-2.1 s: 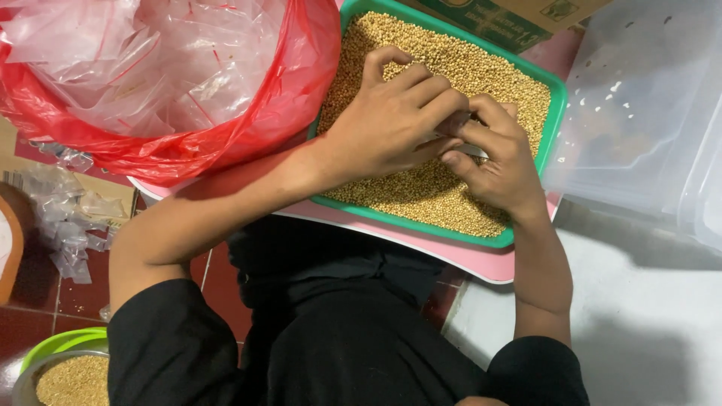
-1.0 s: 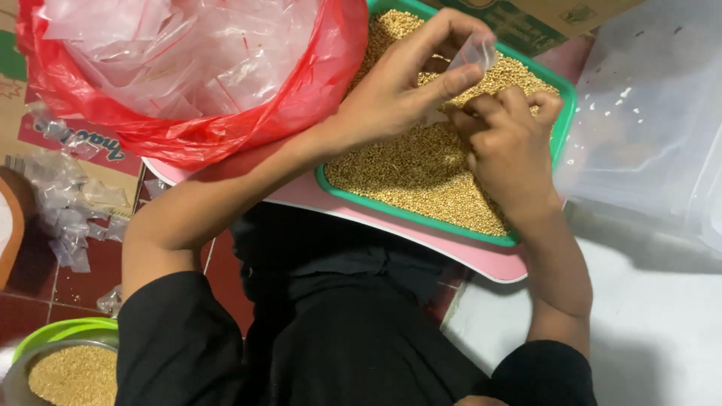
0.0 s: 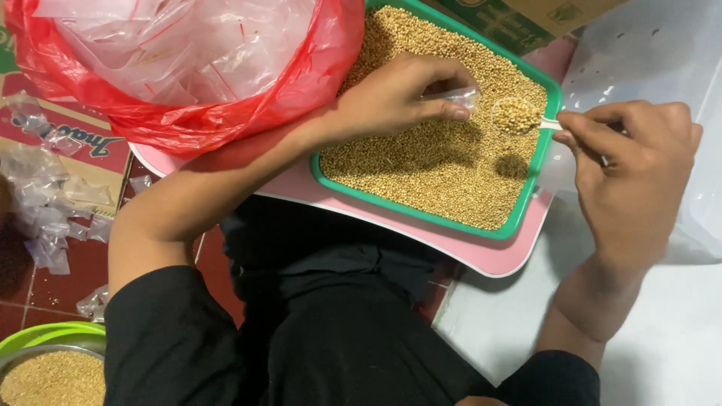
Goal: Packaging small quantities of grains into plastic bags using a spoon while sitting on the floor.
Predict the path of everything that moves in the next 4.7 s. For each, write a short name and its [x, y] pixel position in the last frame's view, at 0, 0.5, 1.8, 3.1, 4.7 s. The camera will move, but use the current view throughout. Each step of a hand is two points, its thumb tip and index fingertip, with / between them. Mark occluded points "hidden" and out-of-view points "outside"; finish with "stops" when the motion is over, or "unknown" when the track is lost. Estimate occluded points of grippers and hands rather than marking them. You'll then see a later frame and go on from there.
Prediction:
white plastic spoon: [541, 122] [518, 118] [476, 164] [459, 152] [459, 152]
small clear zip bag: [453, 99] [457, 114] [464, 93] [450, 114] hidden
left hand: [461, 119]/[471, 94] [463, 130]/[457, 125] [466, 81]/[492, 69] [458, 112]/[456, 101] [238, 27]/outside
right hand: [557, 134]/[559, 114] [549, 127]/[537, 104] [492, 166]/[490, 149] [463, 116]/[467, 116] [499, 181]/[488, 166]

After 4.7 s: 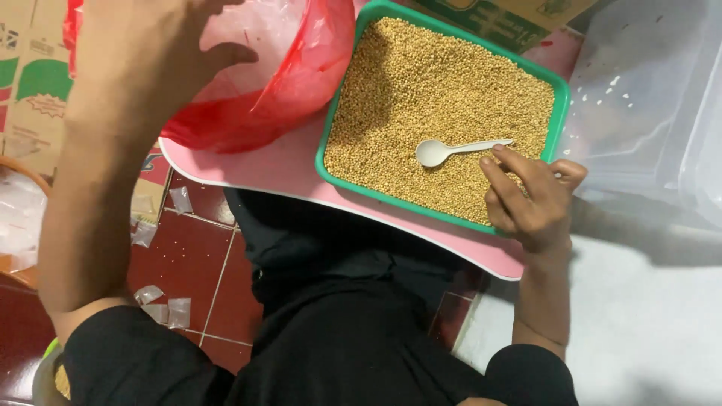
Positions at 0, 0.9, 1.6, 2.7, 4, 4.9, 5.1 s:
white plastic spoon: [456, 149] [456, 149] [456, 149] [456, 149] hidden [497, 102] [483, 106]
small clear zip bag: hidden hidden [464, 77] [437, 128] [439, 88] [435, 87] [440, 94]
left hand: [241, 43]/outside [286, 6]/outside [432, 67]/[502, 21] [405, 172]/[474, 118] [462, 136]/[466, 62] [443, 119]/[449, 64] [441, 128]/[451, 77]
right hand: [496, 174]/[483, 159] [505, 163]/[483, 162] [466, 123]/[466, 126] [464, 144]/[466, 127] [435, 123]/[442, 104] [545, 116]/[516, 97] [528, 114]/[501, 93]

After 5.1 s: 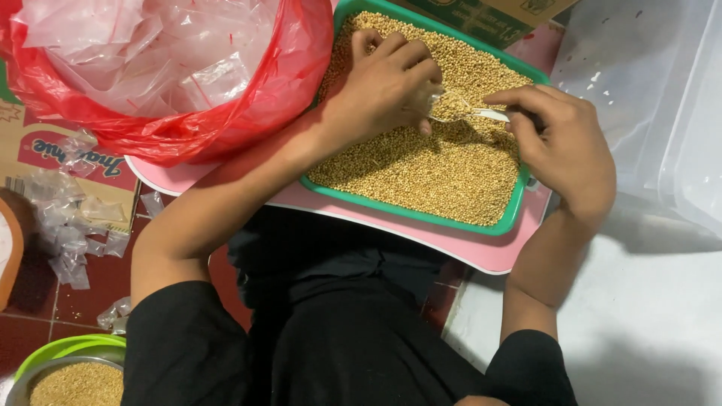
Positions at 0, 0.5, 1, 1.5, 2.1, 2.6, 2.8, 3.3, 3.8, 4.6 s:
white plastic spoon: [474, 112] [461, 105] [439, 133] [408, 148] [512, 119] [490, 107] [485, 107] [458, 154] [445, 146] [445, 146]
small clear zip bag: [430, 97] [435, 99] [432, 65] [421, 54] [427, 94] [429, 106] [428, 108] [428, 83] [435, 108] [432, 114]
left hand: [431, 131]/[440, 80] [435, 132]/[443, 74] [453, 97]/[444, 56] [446, 94]/[439, 59] [448, 125]/[446, 88] [447, 141]/[441, 104] [446, 141]/[440, 107] [424, 58]/[464, 66] [432, 94]/[469, 80] [444, 123]/[440, 111]
right hand: [519, 120]/[492, 99] [488, 102]/[502, 101] [475, 137]/[458, 128] [468, 142]/[453, 134] [558, 126]/[543, 113] [534, 101]/[533, 91] [522, 97]/[531, 90] [486, 145]/[484, 129] [453, 115]/[459, 109] [450, 125]/[456, 123]

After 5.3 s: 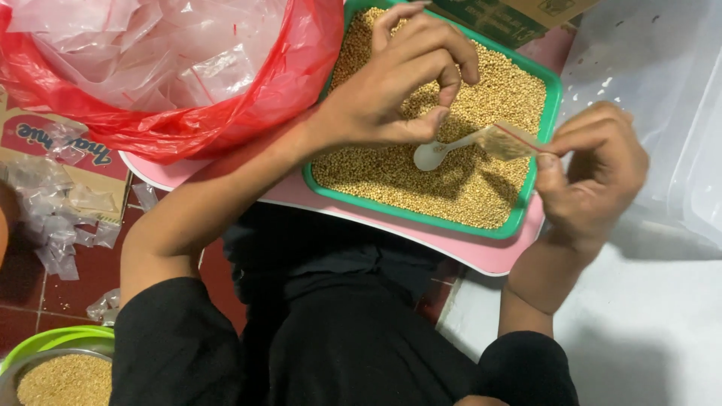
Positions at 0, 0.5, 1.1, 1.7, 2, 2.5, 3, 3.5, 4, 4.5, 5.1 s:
small clear zip bag: hidden hidden hidden [283, 5] [513, 80] [465, 85] [452, 128] [451, 130] [457, 115] [464, 115] [458, 106]
left hand: [447, 120]/[441, 108] [457, 139]/[454, 137] [202, 54]/[186, 1] [259, 6]/[256, 3] [486, 87]/[503, 68] [460, 101]/[457, 84] [474, 147]/[487, 79] [469, 142]/[479, 104] [460, 135]/[470, 83] [458, 125]/[475, 85] [466, 119]/[479, 63]

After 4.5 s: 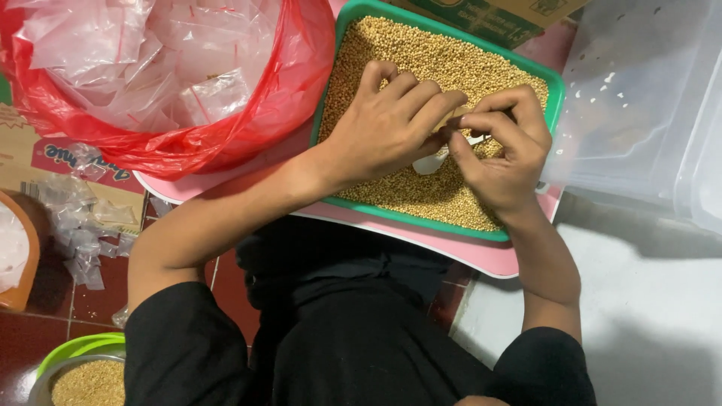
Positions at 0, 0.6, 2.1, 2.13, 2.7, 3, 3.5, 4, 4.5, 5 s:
white plastic spoon: [448, 151] [448, 151] [449, 150] [449, 147] [453, 138] [455, 133] [497, 119] [484, 121] [528, 120] [453, 158]
small clear zip bag: [453, 120] [446, 111] [436, 107] [437, 106] [437, 104] [433, 96] [441, 118] [444, 120] [450, 99] [444, 90]
left hand: [449, 129]/[461, 89] [455, 123]/[462, 68] [452, 118]/[461, 66] [453, 120]/[462, 66] [446, 124]/[451, 71] [433, 117]/[437, 76] [442, 136]/[445, 100] [449, 144]/[458, 93] [456, 113]/[478, 86] [442, 94]/[469, 77]
right hand: [451, 131]/[459, 123] [469, 109]/[467, 113] [472, 155]/[465, 144] [472, 153]/[463, 144] [465, 132]/[461, 126] [474, 147]/[458, 121] [525, 114]/[518, 99] [524, 99]/[509, 96] [568, 114]/[546, 104] [482, 165]/[467, 149]

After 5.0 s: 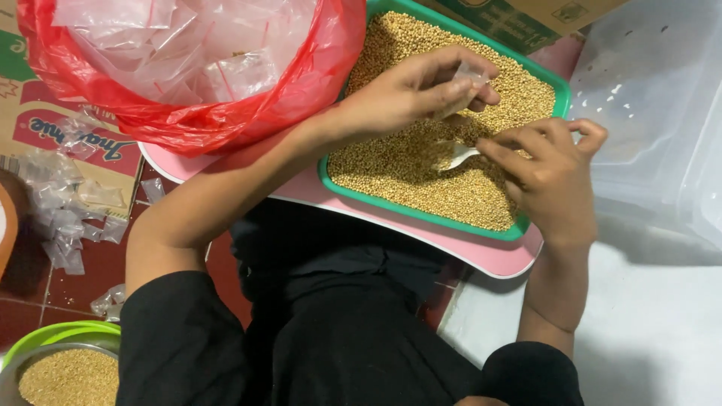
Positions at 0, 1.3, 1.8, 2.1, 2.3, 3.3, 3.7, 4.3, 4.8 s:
small clear zip bag: [467, 83] [457, 121] [617, 125] hidden hidden hidden hidden hidden hidden
small clear zip bag: hidden hidden hidden hidden hidden hidden [375, 68] [485, 114] [467, 142]
left hand: [466, 86]/[493, 73] [469, 120]/[463, 110] [464, 113]/[459, 111] [453, 105]/[467, 81] outside outside [380, 50]/[370, 33] [472, 120]/[483, 80] [483, 159]/[473, 119]
right hand: [490, 163]/[477, 146] [481, 104]/[483, 114] [658, 147]/[658, 152] unknown

